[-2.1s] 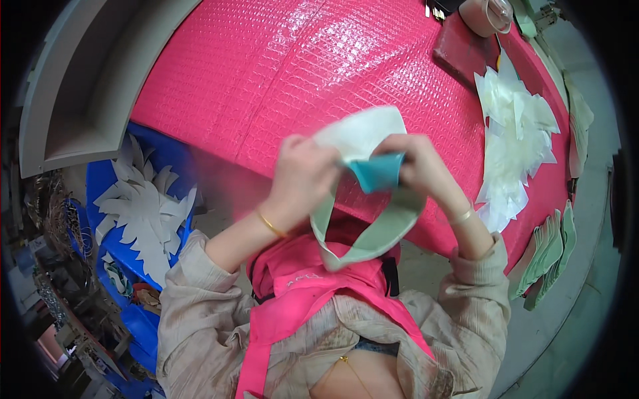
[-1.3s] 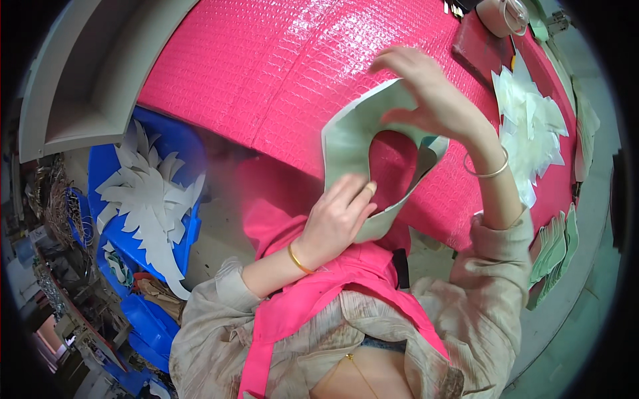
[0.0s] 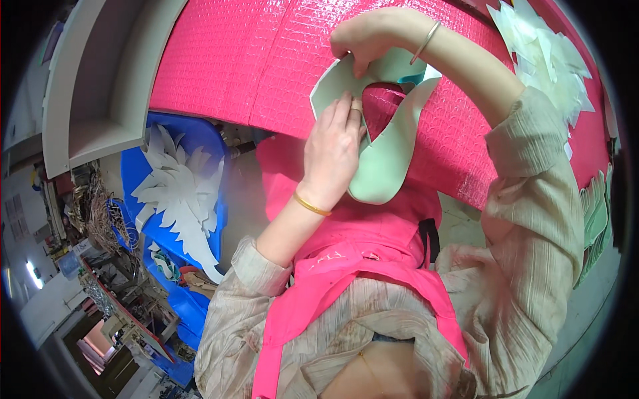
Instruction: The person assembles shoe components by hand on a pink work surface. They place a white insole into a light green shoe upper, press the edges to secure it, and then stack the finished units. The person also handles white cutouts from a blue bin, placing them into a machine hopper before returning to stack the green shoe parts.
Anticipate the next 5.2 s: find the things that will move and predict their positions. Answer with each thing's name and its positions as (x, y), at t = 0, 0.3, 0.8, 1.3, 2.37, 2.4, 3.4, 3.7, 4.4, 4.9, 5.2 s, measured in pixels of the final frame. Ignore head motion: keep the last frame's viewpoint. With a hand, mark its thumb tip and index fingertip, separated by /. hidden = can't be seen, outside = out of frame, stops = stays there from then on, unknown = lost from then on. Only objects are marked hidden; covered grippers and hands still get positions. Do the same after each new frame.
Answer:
light green shoe upper: (384, 130) (379, 122) (386, 119) (379, 107) (412, 123) (411, 122) (410, 116) (402, 121) (419, 99) (418, 96) (419, 94)
left hand: (360, 128)/(357, 102) (366, 113)/(364, 87) (375, 106)/(372, 79) (424, 212)/(431, 196) (405, 106)/(406, 79) (405, 105)/(406, 78) (456, 50)/(454, 40) (449, 68)/(447, 59) (408, 91)/(412, 71) (416, 91)/(423, 74) (427, 99)/(436, 76)
right hand: (366, 81)/(354, 62) (368, 73)/(361, 57) (363, 57)/(370, 50) (383, 67)/(378, 56) (405, 56)/(401, 44) (406, 55)/(402, 44) (448, 88)/(447, 86) (444, 107)/(445, 101) (429, 57)/(444, 55) (440, 74)/(442, 52) (457, 81)/(453, 49)

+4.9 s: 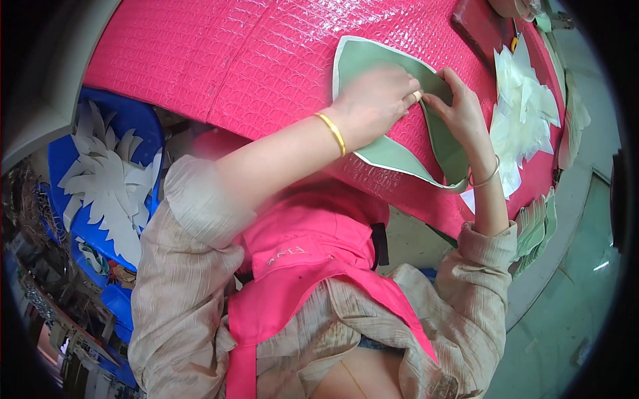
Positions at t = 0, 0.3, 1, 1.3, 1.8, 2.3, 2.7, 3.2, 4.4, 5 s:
light green shoe upper: (399, 115) (402, 112) (398, 115) (403, 115) (397, 80) (415, 103) (426, 117) (439, 96) (409, 5) (395, 45)
left hand: (401, 111)/(413, 96) (409, 120)/(424, 101) (402, 126)/(424, 113) (401, 124)/(427, 112) (366, 84)/(383, 53) (432, 226)/(420, 224) (294, 164)/(301, 135) (343, 136)/(353, 114) outside outside
right hand: (427, 98)/(436, 78) (443, 110)/(451, 80) (423, 171)/(412, 137) (420, 180)/(413, 148) (396, 134)/(395, 89) (432, 73)/(425, 51) (374, 165)/(368, 128) (456, 118)/(444, 95) (351, 48)/(364, 74) (372, 211)/(399, 165)

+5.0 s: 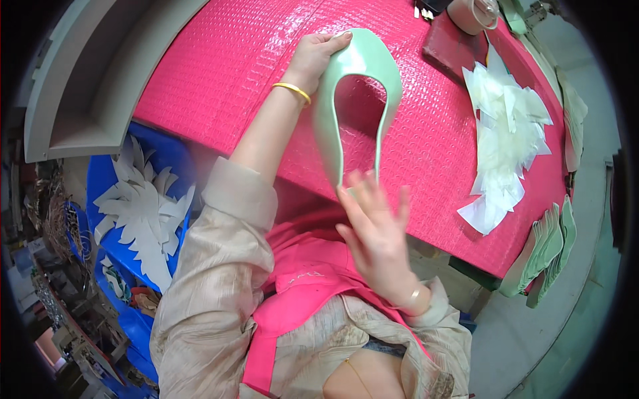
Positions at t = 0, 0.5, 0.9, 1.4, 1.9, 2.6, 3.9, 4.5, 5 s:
light green shoe upper: (357, 85) (412, 114) (430, 146) (551, 188) (560, 240) (569, 250) hidden hidden hidden
stack of white cutouts: hidden hidden hidden hidden hidden hidden (171, 249) (122, 274) (164, 183)
white cutout strip: hidden hidden hidden hidden hidden hidden hidden (126, 259) (154, 181)
left hand: (352, 36)/(356, 46) (414, 131)/(399, 141) (372, 193)/(369, 192) (450, 234)/(465, 219) (417, 239)/(422, 229) (428, 224)/(433, 206) (158, 242)/(151, 246) (113, 282)/(108, 273) (203, 234)/(196, 210)
right hand: (358, 217)/(372, 174) (445, 109)/(434, 103) (450, 101)/(441, 99) (492, 259)/(505, 213) (546, 238)/(547, 238) (545, 173)/(552, 172) (285, 156)/(262, 133) (149, 274)/(147, 257) (243, 242)/(194, 221)

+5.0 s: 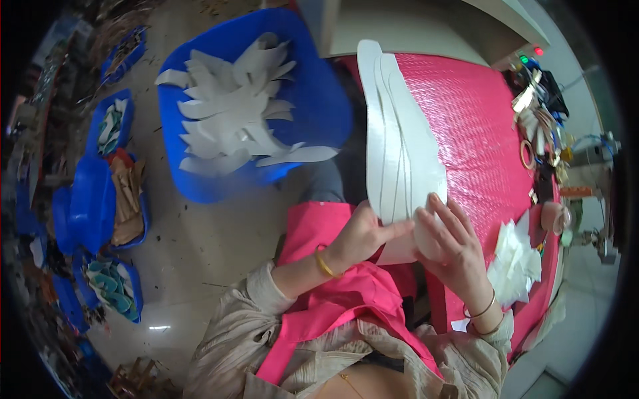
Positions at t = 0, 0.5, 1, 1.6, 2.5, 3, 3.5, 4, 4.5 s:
stack of white cutouts: (397, 150) (436, 164) (432, 170) (437, 150) (430, 151) (430, 151) (436, 167) (450, 168) (435, 171)
white cutout strip: (419, 150) (458, 163) (480, 158) (536, 99) (367, 31) (346, 47) (352, 15) stops
white cutout strip: hidden hidden hidden hidden hidden hidden hidden (448, 171) (485, 109)
left hand: (411, 222)/(417, 201) (445, 197)/(444, 187) (423, 206)/(424, 189) (446, 206)/(447, 188) (373, 86)/(347, 57) (367, 159)/(372, 148) (413, 217)/(414, 212) (435, 208)/(437, 198) (391, 217)/(394, 208)
right hand: (421, 251)/(423, 211) (455, 195)/(448, 198) (488, 145)/(483, 145) (570, 96)/(566, 96) outside outside (431, 76)/(423, 68) (451, 226)/(450, 198) (514, 82)/(510, 82)

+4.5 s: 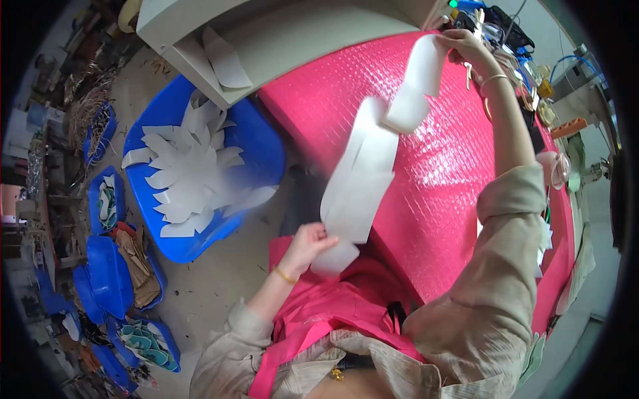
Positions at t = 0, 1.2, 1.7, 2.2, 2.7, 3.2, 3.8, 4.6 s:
stack of white cutouts: (357, 185) (331, 181) (310, 133) (349, 153) (348, 138) (351, 161) (356, 165) (347, 170)
white cutout strip: (419, 82) (281, 67) (252, 44) stops
white cutout strip: hidden hidden (324, 129) (381, 186) (377, 182) (413, 155) (289, 23) (281, 30)
left hand: (338, 240)/(342, 228) (314, 255)/(322, 250) (322, 181)/(336, 182) (366, 196)/(367, 205) (362, 186)/(367, 194) (336, 217)/(342, 220) (354, 240)/(350, 246) (347, 116)/(338, 100)
right hand: (439, 35)/(436, 37) (246, 11)/(246, 9) (367, 145)/(366, 138) (394, 193)/(389, 199) (391, 213)/(379, 215) (478, 145)/(468, 157) (294, 19)/(300, 20) (333, 46)/(347, 50)

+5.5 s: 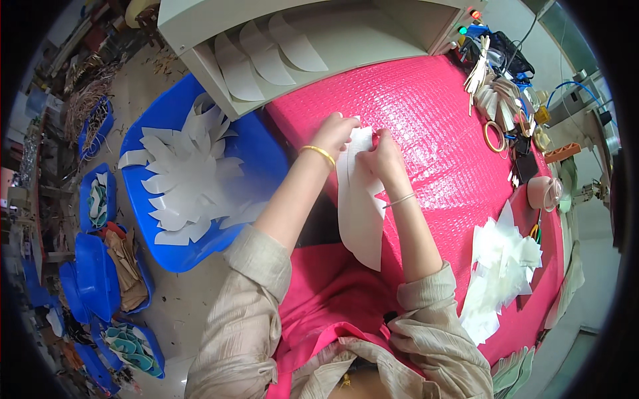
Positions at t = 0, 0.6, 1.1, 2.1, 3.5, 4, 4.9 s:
stack of white cutouts: (360, 199) (360, 145) (340, 143) (221, 247) (367, 46) (350, 38) (350, 38)
white cutout strip: (365, 199) (370, 153) (357, 146) (352, 68) (323, 44) stops
left hand: (360, 124)/(345, 117) (362, 113)/(357, 103) (345, 91)/(338, 88) (174, 203)/(183, 197) (299, 187)/(304, 177) (239, 197)/(235, 187) (117, 195)/(136, 182)
right hand: (362, 153)/(377, 139) (438, 47)/(448, 42) (371, 120)/(366, 116) (325, 12)/(326, 15) (348, 16)/(348, 16) (376, 24)/(373, 21) (212, 219)/(192, 184)

